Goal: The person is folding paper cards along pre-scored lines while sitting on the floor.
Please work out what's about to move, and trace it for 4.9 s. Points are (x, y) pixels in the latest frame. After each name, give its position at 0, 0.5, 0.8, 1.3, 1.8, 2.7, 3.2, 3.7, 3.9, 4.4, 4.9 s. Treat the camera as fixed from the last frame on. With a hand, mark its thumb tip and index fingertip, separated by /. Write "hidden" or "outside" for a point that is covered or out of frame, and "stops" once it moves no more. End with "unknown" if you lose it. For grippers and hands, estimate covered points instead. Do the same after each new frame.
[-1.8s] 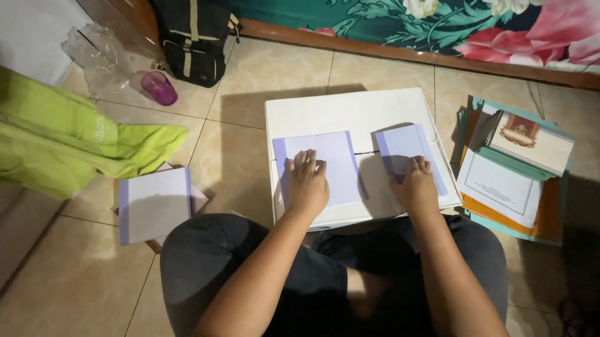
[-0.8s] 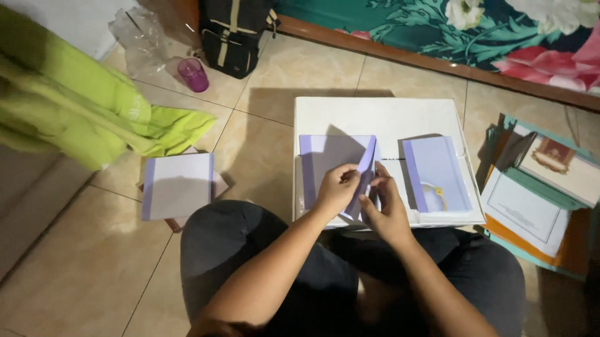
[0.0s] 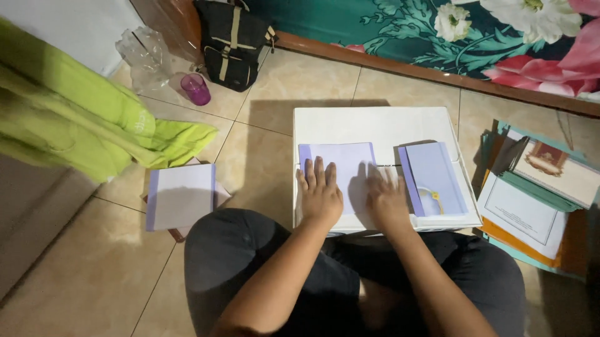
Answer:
white cardboard box: (381, 168) (381, 168) (379, 169) (369, 154) (368, 148) (368, 163) (368, 163) (367, 169) stops
lavender paper card: (338, 178) (338, 178) (347, 180) (332, 154) (333, 149) (332, 171) (335, 173) (332, 175) (334, 174) (328, 174) (328, 174)
lavender paper card: (432, 179) (432, 179) (435, 180) (426, 169) (425, 162) (422, 175) (433, 173) (425, 183) (424, 181) (430, 180) (427, 186)
left hand: (335, 188)/(331, 166) (332, 189)/(329, 168) (322, 185)/(306, 165) (304, 154)/(298, 136) (304, 149)/(296, 131) (301, 173)/(291, 152) (302, 177)/(284, 160) (301, 174)/(278, 160) (306, 175)/(296, 156) (403, 189)/(384, 170) (393, 193)/(378, 184)
right hand: (369, 196)/(366, 183) (344, 201)/(345, 175) (435, 202)/(477, 175) (407, 178)/(431, 156) (409, 170)/(431, 146) (414, 195)/(437, 168) (416, 189)/(445, 171) (415, 192)/(439, 183) (415, 189)/(438, 180) (419, 190)/(436, 179) (415, 195)/(432, 181)

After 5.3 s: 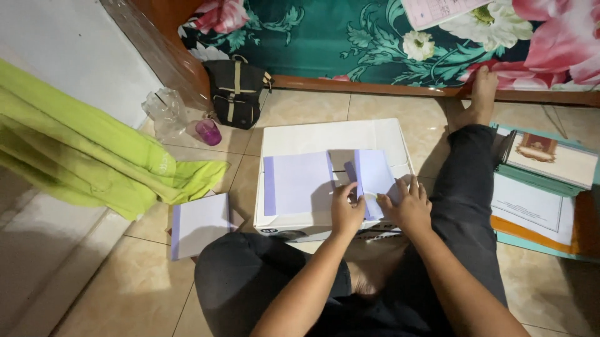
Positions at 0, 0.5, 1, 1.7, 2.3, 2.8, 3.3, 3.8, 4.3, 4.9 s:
lavender paper card: (375, 182) (383, 179) (358, 161) (294, 179) (291, 181) (296, 185) (295, 184) (297, 186) (294, 183) hidden
lavender paper card: hidden hidden hidden (379, 186) (379, 186) (379, 186) (377, 184) (377, 181) (361, 175) (297, 184)
left hand: (362, 198)/(356, 185) (373, 189)/(372, 185) (324, 169)/(323, 165) (283, 196)/(279, 179) (266, 184)/(255, 182) (262, 191)/(259, 182) (308, 194)/(314, 187) (306, 194)/(311, 189) (315, 189)/(315, 187) (271, 188)/(253, 171)
right hand: (382, 198)/(397, 181) (373, 204)/(397, 173) (372, 191)/(375, 182) (291, 187)/(293, 167) (302, 196)/(320, 179) (317, 198)/(328, 179) (364, 199)/(392, 182) (363, 198)/(384, 171) (391, 172)/(387, 169) (325, 192)/(327, 174)

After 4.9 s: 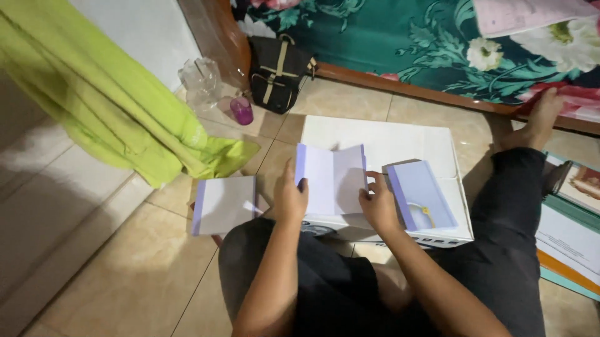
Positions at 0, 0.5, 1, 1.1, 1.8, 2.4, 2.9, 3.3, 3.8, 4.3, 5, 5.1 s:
lavender paper card: (421, 195) (421, 195) (421, 195) (421, 195) (421, 195) (421, 195) (421, 195) (419, 192) (423, 189) (423, 192) (357, 167) (353, 166)
left hand: (306, 180)/(290, 159) (302, 188)/(300, 170) (301, 183)/(296, 171) (301, 182)/(292, 170) (308, 177)/(294, 159) (306, 181)/(295, 170) (309, 184)/(298, 165) (307, 180)/(297, 165) (309, 182)/(306, 166) (312, 179)/(318, 168) (354, 184)/(358, 182) (346, 180)/(348, 178)
right hand: (364, 193)/(369, 175) (320, 178)/(323, 160) (358, 198)/(362, 185) (362, 191)/(375, 180) (367, 177)/(368, 163) (358, 190)/(363, 176) (328, 190)/(333, 169) (412, 199)/(429, 180) (405, 204)/(428, 190) (407, 205)/(422, 195) (365, 205)/(373, 188) (370, 199)/(377, 177)

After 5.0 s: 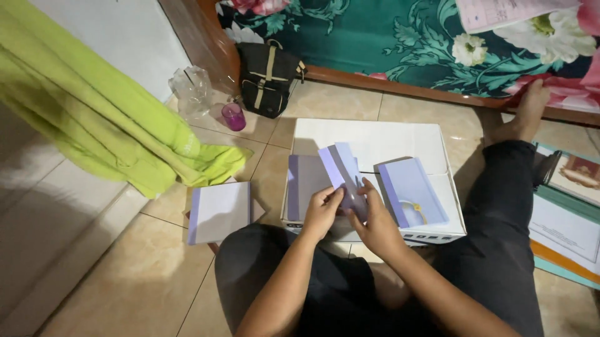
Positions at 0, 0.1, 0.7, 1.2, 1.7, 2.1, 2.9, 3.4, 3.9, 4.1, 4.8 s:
lavender paper card: (343, 175) (339, 174) (321, 187) (321, 191) (320, 192) (321, 193) (322, 193) (323, 195) (323, 195) (323, 195) hidden
lavender paper card: (412, 192) (412, 192) (412, 192) (412, 192) (412, 192) (412, 192) (412, 192) (414, 201) (421, 189) (403, 184) (319, 195)
left hand: (341, 192)/(345, 190) (333, 188)/(335, 186) (292, 187)/(291, 193) (310, 192)/(300, 174) (315, 197)/(302, 180) (306, 198)/(302, 181) (302, 199)/(304, 182) (387, 206)/(382, 200) (403, 196)/(399, 194) (378, 188)/(377, 183) (303, 198)/(293, 183)
right hand: (351, 212)/(359, 195) (357, 207)/(362, 185) (354, 207)/(354, 194) (354, 210)/(354, 198) (329, 208)/(323, 189) (318, 204)/(320, 183) (351, 228)/(345, 231) (413, 222)/(418, 210) (408, 214)/(433, 190) (408, 211)/(425, 183) (343, 210)/(360, 189)

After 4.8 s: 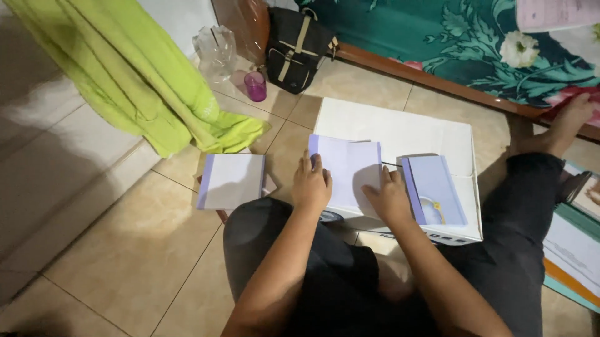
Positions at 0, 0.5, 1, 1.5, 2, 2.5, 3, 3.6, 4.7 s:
lavender paper card: (433, 189) (433, 189) (433, 189) (433, 189) (428, 187) (427, 171) (342, 171) stops
left hand: (327, 173)/(318, 156) (329, 176)/(317, 159) (327, 177)/(319, 159) (340, 177)/(343, 161) (414, 193)/(406, 183) (411, 162)/(412, 158) (318, 171)/(313, 155) stops
right hand: (366, 189)/(386, 169) (337, 163)/(341, 144) (335, 167)/(341, 146) (412, 204)/(414, 177) (433, 204)/(442, 190) (439, 193)/(452, 173) (367, 185)/(380, 164) (345, 186)/(343, 167) (345, 212)/(343, 189)

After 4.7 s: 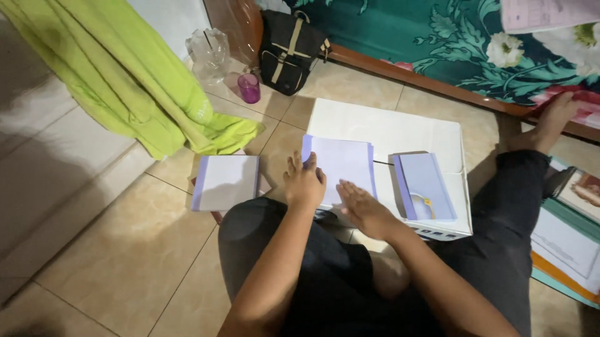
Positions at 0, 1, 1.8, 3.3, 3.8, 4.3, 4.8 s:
lavender paper card: (424, 186) (433, 183) (444, 176) (341, 172) stops
left hand: (319, 171)/(313, 155) (385, 181)/(388, 174) (427, 185)/(422, 174) (321, 168)/(315, 153) (325, 169)/(319, 153) (382, 184)/(379, 174) (418, 188)/(408, 185)
right hand: (342, 208)/(339, 185) (452, 194)/(450, 187) (446, 197)/(451, 189) (334, 169)/(341, 150) (338, 169)/(345, 150) (437, 200)/(451, 184) (427, 209)/(436, 192)

